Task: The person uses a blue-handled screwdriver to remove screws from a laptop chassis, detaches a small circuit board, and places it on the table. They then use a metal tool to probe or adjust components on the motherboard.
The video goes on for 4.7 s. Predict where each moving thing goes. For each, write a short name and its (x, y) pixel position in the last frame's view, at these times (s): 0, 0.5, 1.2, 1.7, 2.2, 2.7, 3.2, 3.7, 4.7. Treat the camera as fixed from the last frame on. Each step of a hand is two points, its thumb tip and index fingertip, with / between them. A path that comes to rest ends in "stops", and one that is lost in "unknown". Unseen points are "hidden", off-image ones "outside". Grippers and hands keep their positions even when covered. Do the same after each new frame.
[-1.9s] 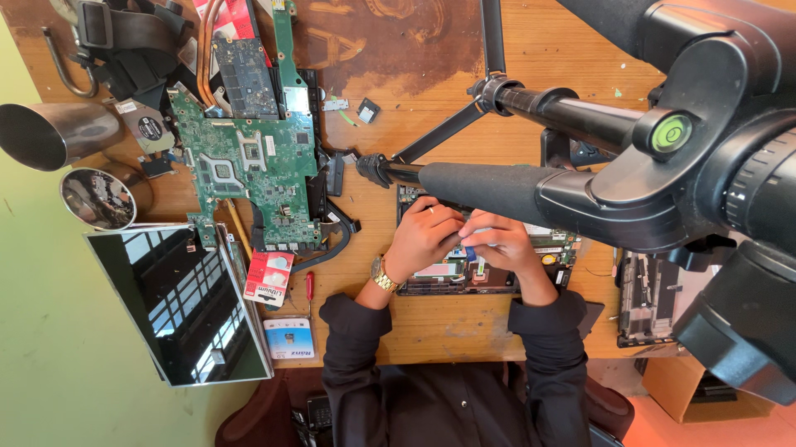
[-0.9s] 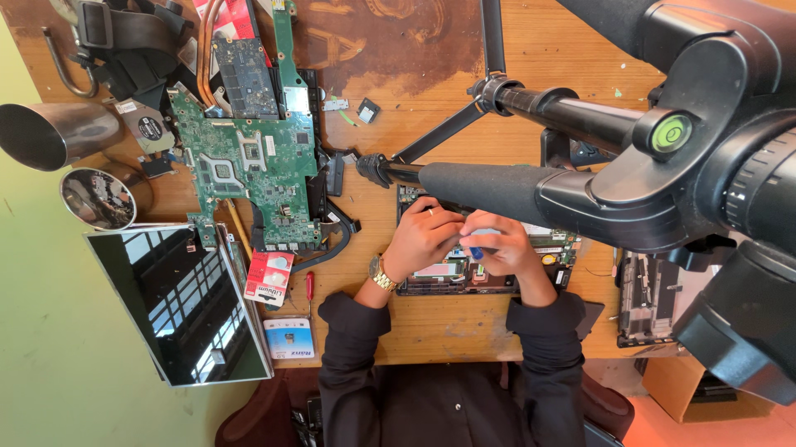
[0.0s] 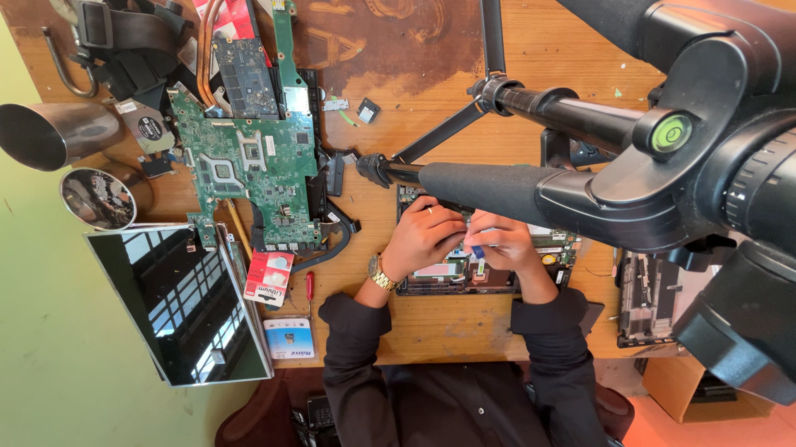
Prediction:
blue-handled screwdriver: (478, 251) (502, 236) (596, 251) stops
black laptop cooling fan: hidden (436, 226) (436, 226) (436, 226) (436, 226) (438, 225) (453, 224) (446, 227) (573, 256)
left hand: (464, 236)/(462, 228) (453, 237)/(451, 228) (408, 221)/(416, 219) (413, 221)/(420, 220) (409, 220)/(419, 219) (409, 220)/(420, 219) (410, 220)/(420, 219) (410, 221)/(412, 229) (411, 227)/(412, 232)
right hand: (466, 245)/(467, 242) (491, 237)/(493, 223) (592, 256)/(603, 242) (472, 233)/(466, 224) (472, 231)/(466, 220) (457, 233)/(461, 221) (473, 225)/(478, 215) (459, 237)/(466, 213) (585, 269)/(587, 252)

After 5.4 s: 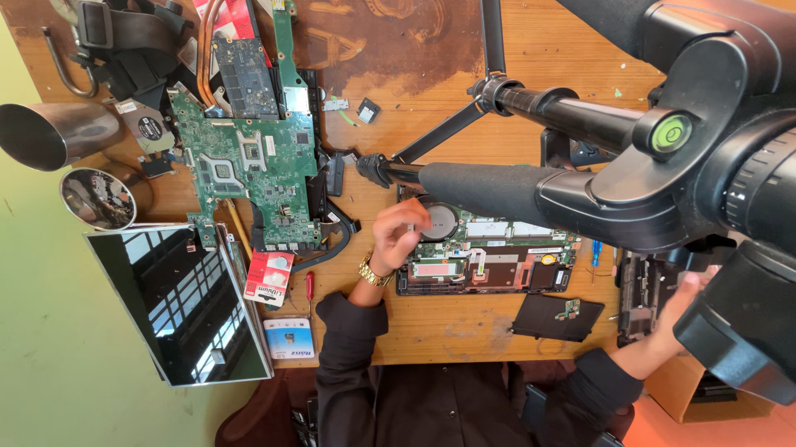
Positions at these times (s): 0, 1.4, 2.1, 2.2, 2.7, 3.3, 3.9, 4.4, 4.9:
blue-handled screwdriver: (596, 253) (596, 253) (595, 250) (596, 249) (622, 263) (619, 265) (616, 255) (620, 258) (626, 260)
left hand: (406, 240)/(424, 221) (465, 238)/(464, 207) stops
right hand: (695, 287)/(733, 280) (597, 249)/(601, 241) (584, 247)/(602, 246) (585, 247)/(603, 243) (623, 259)/(631, 254) (613, 260)/(632, 258) (600, 245)/(607, 243) (610, 242)/(617, 224) (611, 257)/(617, 247)

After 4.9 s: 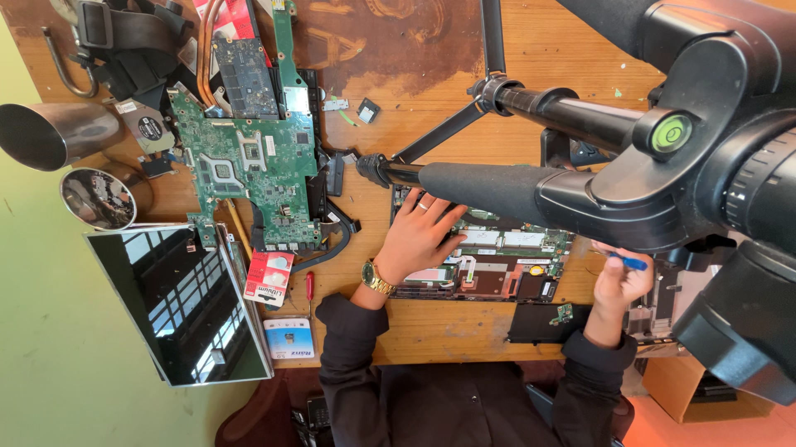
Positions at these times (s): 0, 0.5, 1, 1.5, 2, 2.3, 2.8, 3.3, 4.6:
blue-handled screwdriver: (627, 261) (615, 263) (620, 265) (625, 281) (629, 261) (617, 264) (632, 274) (641, 264) (604, 248)
right hand: (611, 257)/(617, 248) (603, 265)/(613, 255) (613, 267)/(624, 261) (610, 272)/(618, 266) (615, 258)/(624, 249) (602, 259)/(612, 249) (613, 263)/(621, 251) (623, 257)/(627, 247) (604, 254)/(626, 259)

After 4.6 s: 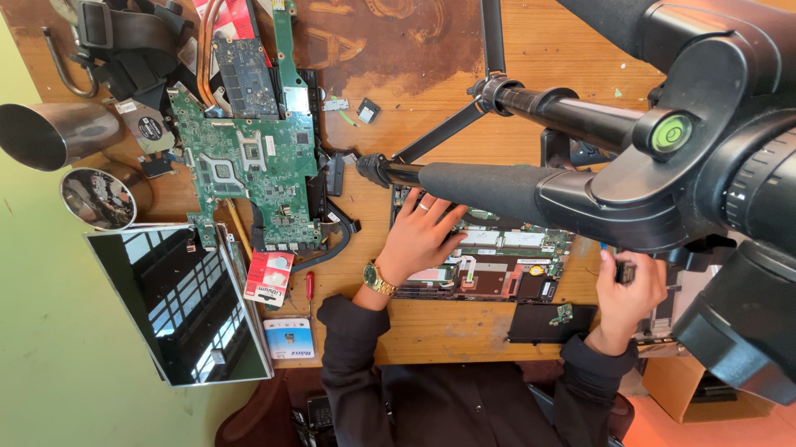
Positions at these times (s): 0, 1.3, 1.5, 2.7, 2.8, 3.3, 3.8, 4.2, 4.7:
blue-handled screwdriver: (604, 247) (585, 248) stops
laptop bottom cover: (669, 302) (669, 302) (669, 302) (668, 284) (669, 285) (676, 285) (667, 293) stops
metal tweezers: hidden hidden hidden (641, 275) (641, 275) (646, 273) (599, 352) (598, 377) (630, 303)
left hand: (465, 233)/(463, 208) (430, 341)/(426, 323) (432, 330)/(428, 316) (470, 345)/(469, 340) (510, 357)/(509, 353) (632, 303)/(637, 283) (589, 382)/(600, 383) (573, 358)/(577, 358) (494, 218)/(496, 208)
right hand: (604, 253)/(626, 258) (551, 326)/(565, 317) (587, 327)/(591, 323) (657, 303)/(667, 303) (658, 305)/(669, 305) (656, 307)/(666, 304) (602, 322)/(616, 310) (594, 380)/(583, 363) (625, 318)/(618, 296)

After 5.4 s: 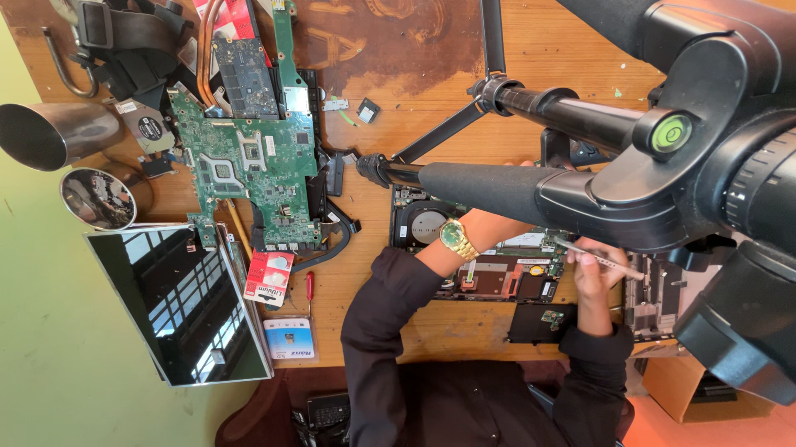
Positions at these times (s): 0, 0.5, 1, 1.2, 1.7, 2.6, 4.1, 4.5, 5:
metal tweezers: (599, 260) (566, 273) (562, 273) (561, 273) (561, 273) (562, 275) (565, 274) (574, 275) (612, 259)
right hand: (586, 252)/(596, 241) (554, 255)/(567, 259) (549, 251)/(561, 261) (548, 251)/(560, 260) (548, 252)/(560, 261) (552, 252)/(563, 262) (553, 253)/(565, 260) (562, 255)/(573, 259) (600, 259)/(593, 248)

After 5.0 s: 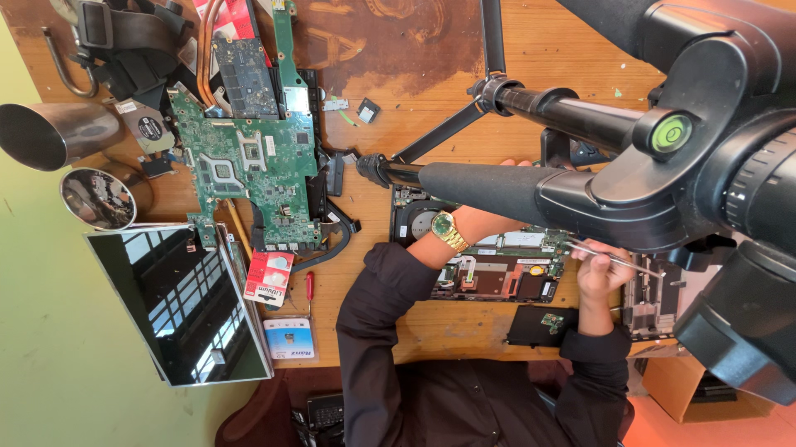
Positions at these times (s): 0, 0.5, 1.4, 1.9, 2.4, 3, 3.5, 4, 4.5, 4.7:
metal tweezers: (612, 260) (612, 278) (595, 286) (593, 281) (595, 278) (589, 272) (583, 274) stops
right hand: (600, 260)/(593, 248) (597, 259)/(612, 253) (572, 261)/(583, 267) (574, 264)/(590, 264) (581, 268)/(596, 262) (569, 252)/(584, 264) (563, 252)/(578, 267) stops

